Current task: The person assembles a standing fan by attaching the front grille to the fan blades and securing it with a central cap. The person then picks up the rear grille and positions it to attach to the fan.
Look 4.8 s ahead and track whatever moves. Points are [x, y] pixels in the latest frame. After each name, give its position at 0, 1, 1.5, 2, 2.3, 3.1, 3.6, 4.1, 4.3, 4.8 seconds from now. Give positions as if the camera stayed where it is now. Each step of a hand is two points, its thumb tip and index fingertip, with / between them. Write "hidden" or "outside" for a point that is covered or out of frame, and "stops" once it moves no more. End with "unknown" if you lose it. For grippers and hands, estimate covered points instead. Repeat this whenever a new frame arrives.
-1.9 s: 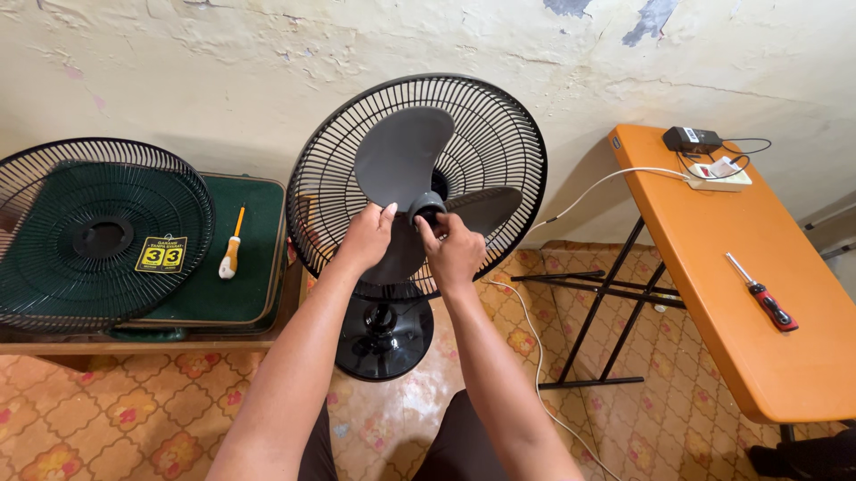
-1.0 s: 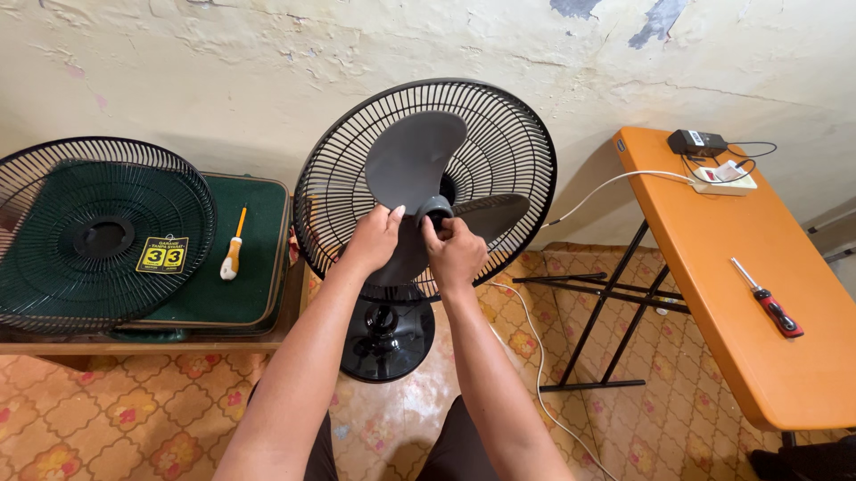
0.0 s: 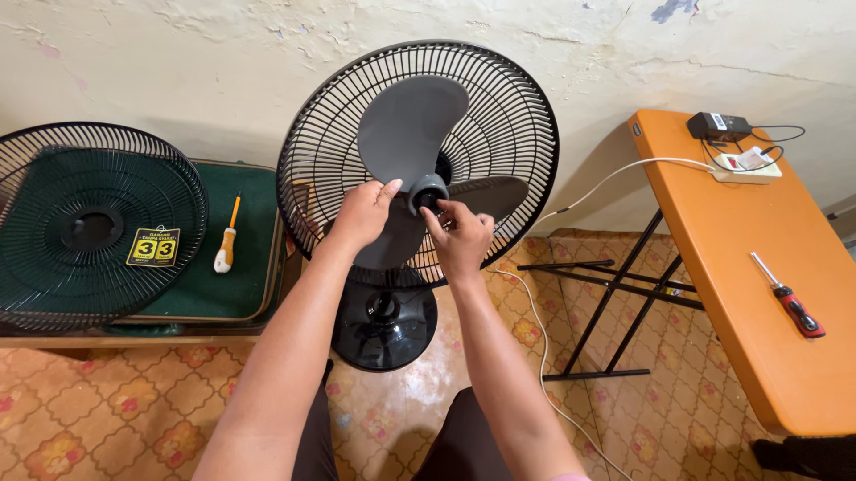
left hand: [398, 181]/[389, 199] [403, 187]/[390, 208] [398, 183]/[383, 211] [393, 185]/[380, 209] [394, 186]/[380, 213] [393, 185]/[382, 210] [398, 191]/[382, 217] [397, 188]/[386, 211] [400, 192]/[381, 218] [398, 188]/[378, 216]

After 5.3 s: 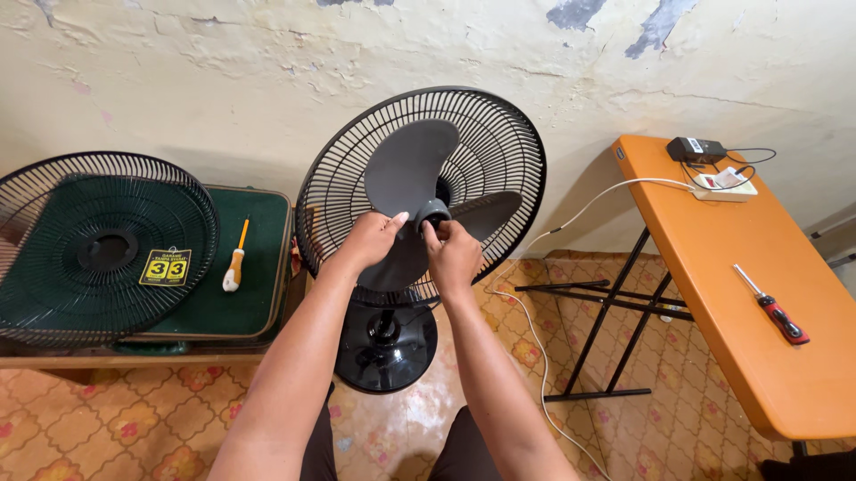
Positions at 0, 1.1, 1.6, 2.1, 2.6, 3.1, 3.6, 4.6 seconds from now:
left hand: [406, 215]/[401, 223] [402, 210]/[387, 231] [415, 228]/[405, 209] [411, 230]/[406, 213] [411, 227]/[385, 211] [410, 230]/[408, 212] [402, 229]/[400, 216] [406, 234]/[405, 228]
right hand: [426, 222]/[441, 226] [421, 233]/[432, 221] [449, 242]/[455, 238] [471, 197]/[478, 178] [482, 222]/[483, 215] [428, 224]/[439, 225] [413, 226]/[430, 225] [419, 228]/[436, 234]

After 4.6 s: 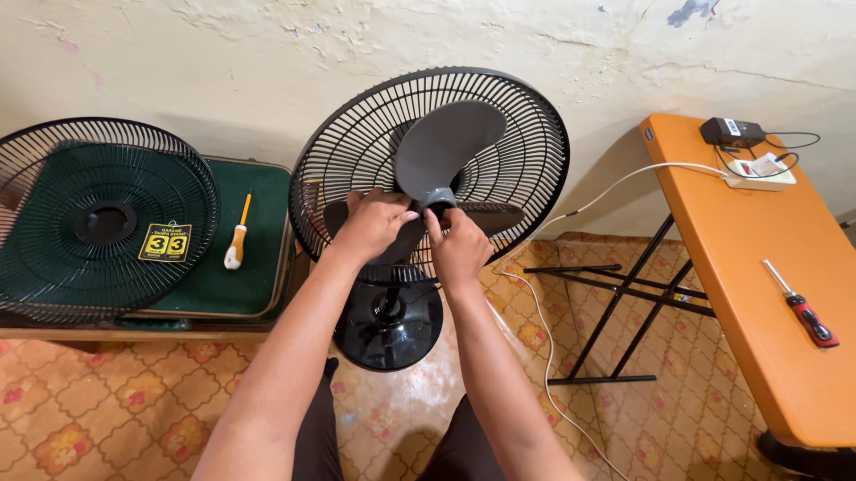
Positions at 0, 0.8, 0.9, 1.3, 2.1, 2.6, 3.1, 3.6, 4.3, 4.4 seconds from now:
gray three-blade fan propeller: [436, 195] [438, 203] [436, 204] [433, 209] [429, 216] [453, 203] stops
small black blade cap: [439, 210] [439, 216] [438, 217] [436, 222] [431, 235] [462, 220] stops
black standing fan with rear grille: [428, 176] [428, 176] [428, 176] [428, 176] [428, 176] [428, 176] [434, 186] [430, 168] [430, 161] [430, 159]
left hand: [413, 218]/[412, 210] [418, 200]/[411, 210] [418, 202]/[412, 211] [417, 207]/[415, 207] [414, 207]/[410, 208] [376, 216]/[369, 208] [291, 182]/[296, 176] [291, 150]/[293, 163] [326, 179]/[303, 149] [348, 187]/[336, 159]
right hand: [426, 211]/[444, 219] [425, 215]/[443, 220] [426, 216]/[445, 220] [424, 223]/[444, 228] [422, 222]/[441, 225] [541, 206]/[566, 205] [546, 211]/[538, 207] [555, 191]/[547, 197] [535, 203]/[550, 194] [531, 204]/[555, 188]

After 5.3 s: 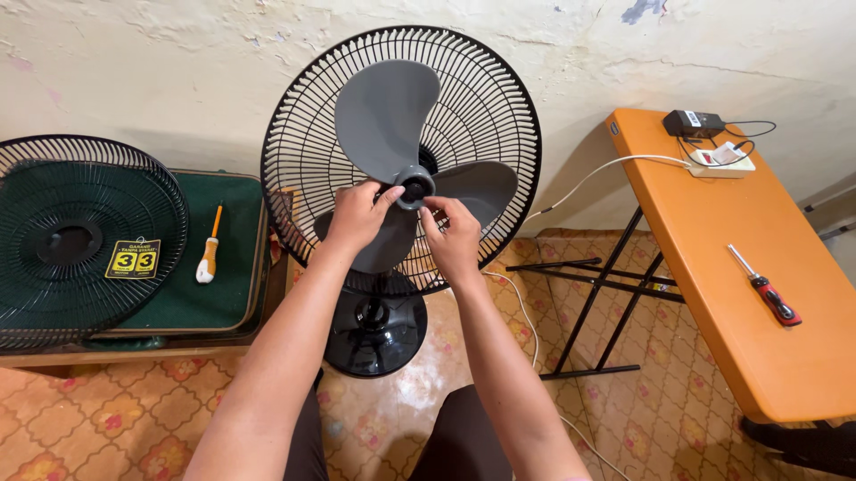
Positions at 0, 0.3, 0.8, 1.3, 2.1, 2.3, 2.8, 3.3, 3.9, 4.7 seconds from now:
gray three-blade fan propeller: [412, 179] [410, 188] [411, 205] [408, 208] [405, 213] [401, 213] [398, 213] [394, 218] [396, 217] [393, 196]
small black blade cap: [415, 190] [414, 201] [416, 216] [415, 219] [414, 220] [410, 218] [410, 217] [407, 216] [407, 216] [409, 199]
left hand: [401, 189]/[390, 187] [404, 200]/[393, 209] [401, 211]/[398, 211] [398, 208]/[395, 214] [398, 210]/[395, 207] [394, 207]/[393, 205] [394, 209]/[391, 207] [391, 210]/[388, 208] [394, 210]/[385, 191] [368, 227]/[367, 212]
right hand: [423, 209]/[427, 199] [416, 207]/[430, 199] [411, 215]/[429, 214] [406, 220]/[426, 217] [404, 223]/[422, 220] [403, 223]/[422, 218] [399, 223]/[418, 221] [465, 211]/[477, 192] [455, 236]/[457, 229] [404, 216]/[417, 210]

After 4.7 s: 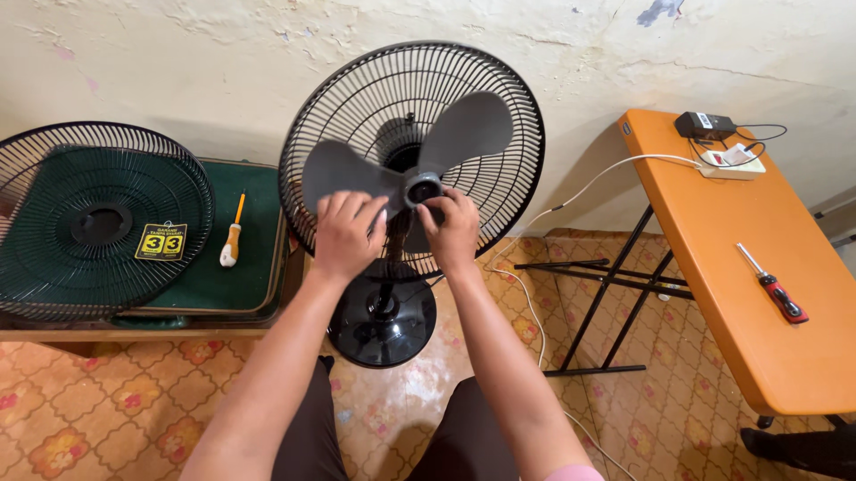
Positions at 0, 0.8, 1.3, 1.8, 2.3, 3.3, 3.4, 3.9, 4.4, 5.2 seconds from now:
left hand: [384, 216]/[384, 202] [402, 213]/[399, 199] [406, 184]/[392, 212] [410, 177]/[402, 188] [407, 173]/[400, 181] [410, 178]/[402, 181] [409, 178]/[402, 180] [411, 179]/[403, 182] [413, 182]/[405, 182] [370, 221]/[362, 210]
right hand: [419, 207]/[431, 202] [428, 204]/[433, 196] [417, 193]/[437, 197] [417, 193]/[437, 190] [414, 190]/[431, 186] [421, 191]/[436, 199] [417, 187]/[432, 198] [416, 195]/[435, 198] stops

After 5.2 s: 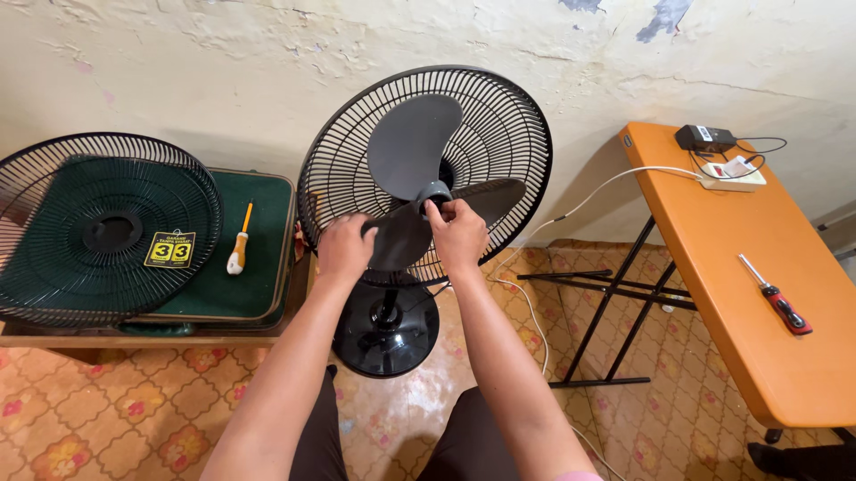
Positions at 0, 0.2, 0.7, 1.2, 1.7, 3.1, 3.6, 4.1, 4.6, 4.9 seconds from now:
left hand: [378, 229]/[370, 218] [394, 231]/[395, 215] [404, 185]/[425, 166] [401, 210]/[418, 174] [407, 199]/[416, 171] [369, 227]/[415, 156] stops

